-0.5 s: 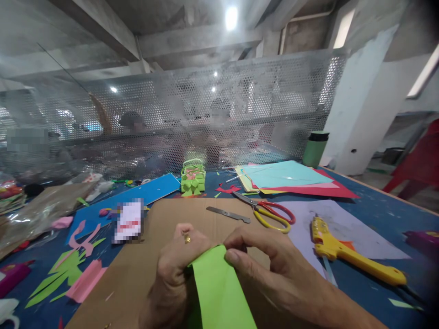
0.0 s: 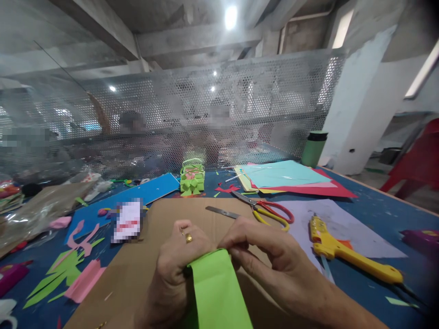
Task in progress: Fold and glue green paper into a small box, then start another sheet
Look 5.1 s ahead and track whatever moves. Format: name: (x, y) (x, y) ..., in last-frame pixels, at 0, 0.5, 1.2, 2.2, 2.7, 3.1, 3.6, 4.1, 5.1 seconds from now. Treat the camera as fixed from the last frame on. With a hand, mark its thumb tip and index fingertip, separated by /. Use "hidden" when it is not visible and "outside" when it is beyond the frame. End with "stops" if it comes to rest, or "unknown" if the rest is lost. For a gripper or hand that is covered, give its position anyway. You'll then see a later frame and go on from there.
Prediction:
folded green paper box: (218, 292) (213, 297) (208, 277) (209, 279) (218, 291) (216, 289) (216, 288) (212, 294) (222, 318)
left hand: (223, 257)/(217, 272) (220, 254)/(223, 269) (200, 232)/(212, 224) (204, 249)/(220, 240) (204, 244)/(223, 243) unknown
right hand: (232, 249)/(224, 257) (234, 255)/(224, 267) (223, 278)/(218, 246) (222, 277)/(206, 278) (231, 252)/(216, 257) (229, 250)/(210, 238) (225, 254)/(209, 237) (221, 257)/(209, 252) (220, 246)/(212, 260)

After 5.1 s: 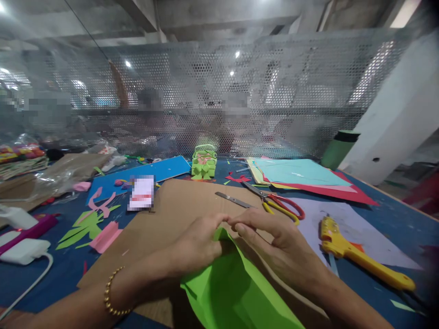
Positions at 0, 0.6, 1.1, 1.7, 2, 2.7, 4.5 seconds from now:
folded green paper box: (232, 288) (225, 313) (225, 263) (240, 277) (250, 264) (244, 306) (233, 320)
left hand: (234, 245)/(242, 225) (226, 271)/(249, 231) (222, 225)/(223, 229) (234, 232)/(234, 206) (232, 217)/(237, 219) (237, 260)/(257, 254) unknown
right hand: (236, 227)/(227, 238) (232, 250)/(233, 266) (256, 213)/(260, 226) (246, 232)/(244, 243) (248, 225)/(249, 237) (232, 256)/(228, 264) (242, 264)/(240, 276)

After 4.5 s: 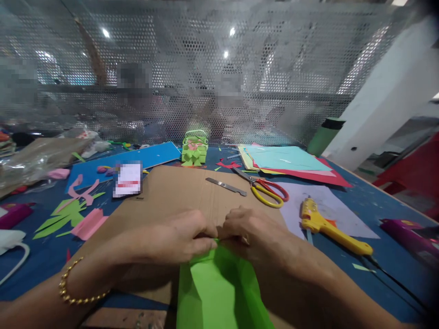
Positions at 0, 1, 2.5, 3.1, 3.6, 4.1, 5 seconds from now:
folded green paper box: (219, 289) (212, 288) (215, 297) (217, 303) (227, 282) (231, 225) (244, 239)
right hand: (230, 242)/(228, 252) (233, 240)/(240, 249) (228, 251)/(230, 267) (230, 263)/(225, 278) (226, 229)/(238, 245) (253, 192)/(248, 208) (230, 209)/(240, 212)

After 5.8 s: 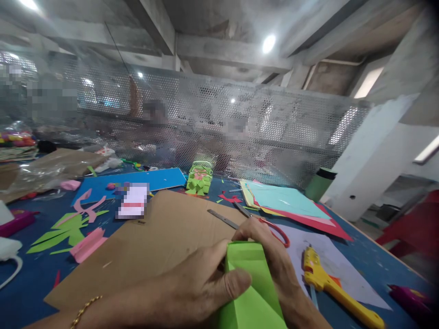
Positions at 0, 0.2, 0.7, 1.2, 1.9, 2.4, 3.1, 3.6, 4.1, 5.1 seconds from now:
folded green paper box: (250, 291) (252, 290) (253, 291) (254, 293) (257, 294) (259, 296) (251, 293) (249, 282) (284, 285) (270, 288)
left hand: (264, 278)/(260, 261) (266, 278)/(261, 265) (265, 278)/(260, 265) (268, 286)/(261, 267) (265, 282)/(259, 274) (264, 284)/(258, 271) (245, 249)/(257, 261) (231, 236)/(246, 244) (227, 244)/(235, 252) (231, 245)/(234, 249)
right hand: (236, 254)/(242, 257) (236, 256)/(243, 257) (236, 257)/(242, 257) (235, 256)/(241, 256) (235, 258)/(239, 256) (231, 264)/(237, 252) (234, 255)/(232, 247) (247, 241)/(243, 252) (250, 245)/(253, 254) (244, 251)/(245, 252)

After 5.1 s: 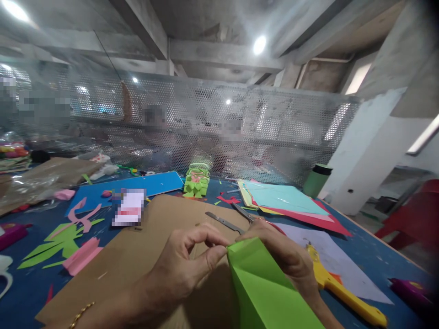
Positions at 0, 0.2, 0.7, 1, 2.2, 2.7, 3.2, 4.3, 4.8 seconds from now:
folded green paper box: (266, 291) (268, 289) (275, 289) (275, 289) outside outside outside outside outside
left hand: (226, 248)/(230, 252) (227, 249)/(231, 252) (225, 252)/(226, 259) (223, 252)/(226, 259) (220, 274)/(235, 271) (200, 280)/(216, 275) (201, 289)/(197, 295) (197, 302)/(189, 313) (194, 307)/(196, 314)
right hand: (239, 254)/(240, 255) (241, 250)/(239, 251) (249, 250)/(245, 257) (245, 249)/(241, 254) (228, 273)/(220, 261) (218, 276)/(214, 269) (226, 280)/(228, 295) unknown

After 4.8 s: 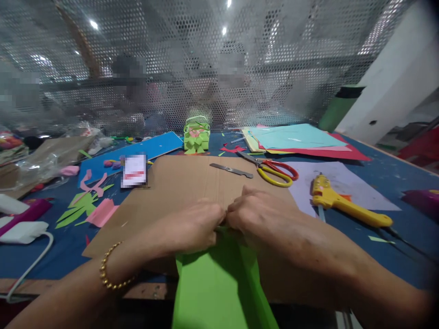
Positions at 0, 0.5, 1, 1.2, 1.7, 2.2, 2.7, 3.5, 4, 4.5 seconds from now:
folded green paper box: (219, 283) (220, 282) (219, 284) (216, 268) (230, 269) (235, 270) (235, 274) (221, 224) (226, 194) (229, 191)
yellow hot glue gun: (343, 204) (343, 204) (343, 204) (343, 204) (343, 204) (343, 204) (343, 204) (343, 204) (344, 201) (363, 194)
right hand: (236, 231)/(240, 244) (234, 235)/(238, 247) (227, 236)/(234, 246) (229, 213)/(235, 226) (229, 221)/(232, 231) (232, 217)/(232, 228) (234, 219)/(233, 229) (434, 186)/(416, 205) (354, 204)/(345, 215) (404, 221)/(368, 199)

